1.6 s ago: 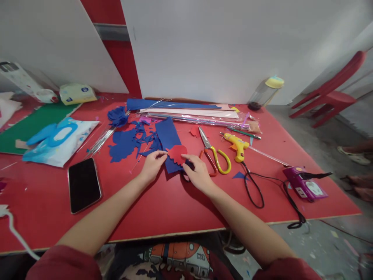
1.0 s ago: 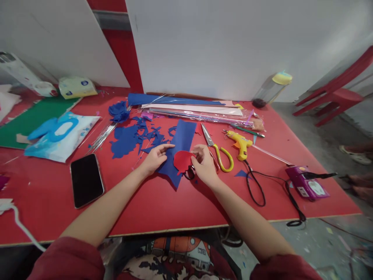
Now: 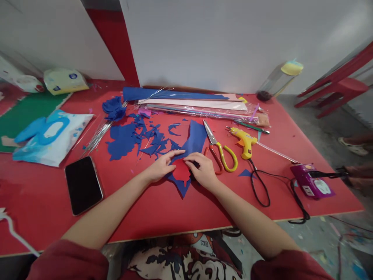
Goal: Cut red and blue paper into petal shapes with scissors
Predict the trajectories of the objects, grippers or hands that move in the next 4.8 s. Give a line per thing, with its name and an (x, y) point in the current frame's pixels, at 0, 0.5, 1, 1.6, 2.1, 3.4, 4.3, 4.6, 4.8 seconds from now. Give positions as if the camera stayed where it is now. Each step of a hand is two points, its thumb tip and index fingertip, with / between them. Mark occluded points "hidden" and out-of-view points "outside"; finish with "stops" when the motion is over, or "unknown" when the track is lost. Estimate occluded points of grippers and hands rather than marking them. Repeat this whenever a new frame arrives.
blue paper strip: (191, 149) (191, 146) (184, 141) (186, 144) (182, 143) (182, 144) (182, 144) (183, 146) (187, 147)
red paper petal: (181, 170) (179, 169) (176, 159) (179, 162) (176, 160) (177, 160) (177, 160) (179, 165) (178, 166)
left hand: (178, 168)/(186, 152) (178, 165)/(184, 150) (174, 157)/(174, 141) (176, 159)/(179, 149) (178, 155)/(179, 155) (171, 151)/(178, 151) (178, 156)/(178, 153) (180, 159)/(180, 155) (181, 160)/(181, 155)
right hand: (187, 160)/(182, 162) (187, 162)/(181, 160) (190, 160)/(191, 151) (187, 166)/(185, 158) (185, 169)/(184, 158) (186, 168)/(191, 173) (186, 169)/(191, 172) (186, 168)/(187, 157) (187, 165)/(185, 151)

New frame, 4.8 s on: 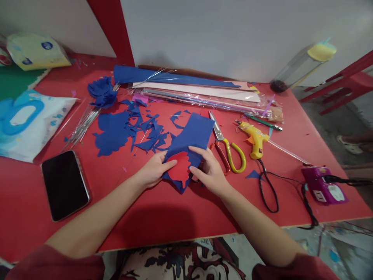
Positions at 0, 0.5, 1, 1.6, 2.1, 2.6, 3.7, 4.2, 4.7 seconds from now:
blue paper strip: (190, 145) (205, 137) (185, 135) (181, 140) (178, 138) stops
red paper petal: (179, 167) (182, 171) (175, 160) (171, 162) (170, 156) stops
black-handled scissors: (192, 171) (192, 171) (195, 166) (195, 166) (212, 162) (219, 162) (211, 167) (206, 165) (205, 164)
left hand: (183, 161)/(183, 154) (184, 167)/(185, 158) (179, 158)/(177, 147) (173, 160)/(176, 151) (171, 154)/(171, 144) stops
right hand: (190, 166)/(188, 149) (208, 150)/(221, 125) (194, 166)/(192, 156) (204, 171)/(198, 167) (217, 165)/(222, 158) (215, 170)/(230, 159) (208, 175)/(220, 173) (204, 173)/(215, 169) (203, 173)/(215, 165)

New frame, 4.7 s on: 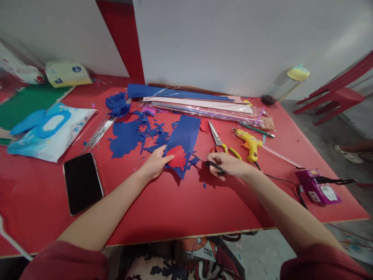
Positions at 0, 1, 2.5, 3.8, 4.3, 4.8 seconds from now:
black-handled scissors: (207, 163) (205, 162) (204, 160) (204, 160) (202, 162) (199, 161)
right hand: (206, 171)/(216, 165) (207, 162)/(212, 169) (206, 159)/(210, 166) (207, 159)/(209, 165) (204, 160)/(205, 166) (203, 158)/(205, 168)

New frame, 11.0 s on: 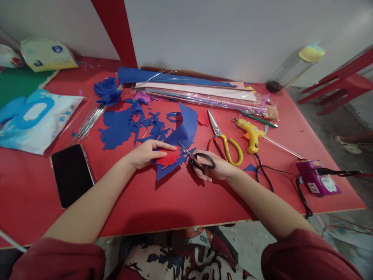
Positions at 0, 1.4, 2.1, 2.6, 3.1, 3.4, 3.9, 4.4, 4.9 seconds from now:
blue paper strip: (184, 138) (185, 149) (186, 150) stops
red paper petal: (168, 157) (162, 166) (161, 168) (164, 172) (164, 169) (163, 170) (165, 173) stops
black-handled scissors: (194, 159) (192, 168) stops
left hand: (170, 156)/(176, 150) (162, 163)/(172, 161) (160, 165)/(173, 164) (163, 169)/(176, 167) (162, 166)/(173, 167) (162, 166)/(173, 167) (163, 169)/(177, 168) stops
right hand: (198, 156)/(196, 162) (194, 169)/(193, 169) (193, 172)/(194, 170) (194, 172)/(192, 172) (193, 171)/(194, 169) (192, 172)/(193, 170) stops

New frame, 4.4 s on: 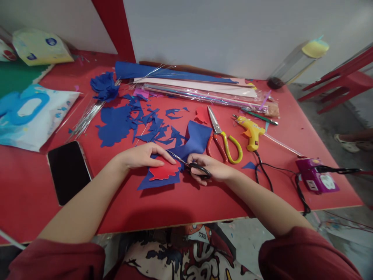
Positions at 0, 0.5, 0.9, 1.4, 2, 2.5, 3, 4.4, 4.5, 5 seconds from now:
blue paper strip: (186, 149) (187, 150) (187, 150) (187, 149) (185, 148) (184, 154) (181, 154) (188, 140) stops
red paper petal: (164, 170) (165, 171) (165, 171) (166, 174) (165, 175) (173, 179) (174, 188) (181, 156) stops
black-handled scissors: (189, 166) (189, 168) (188, 167) (189, 167) (192, 163) (191, 159) (196, 149) (206, 149) (205, 150) (201, 151)
left hand: (163, 166)/(175, 164) (164, 169)/(177, 167) (164, 168)/(177, 167) (164, 170)/(178, 169) (164, 170)/(178, 170) (169, 173)/(184, 172) (171, 180)/(186, 183) (184, 157)/(181, 160) stops
right hand: (190, 170)/(191, 168) (190, 169)/(190, 169) (189, 170)/(191, 168) (189, 170)/(189, 169) (196, 162)/(193, 166) (185, 172)/(193, 158) (188, 157)/(199, 150) (191, 155)/(208, 150) (191, 156)/(207, 150) (189, 160)/(204, 151)

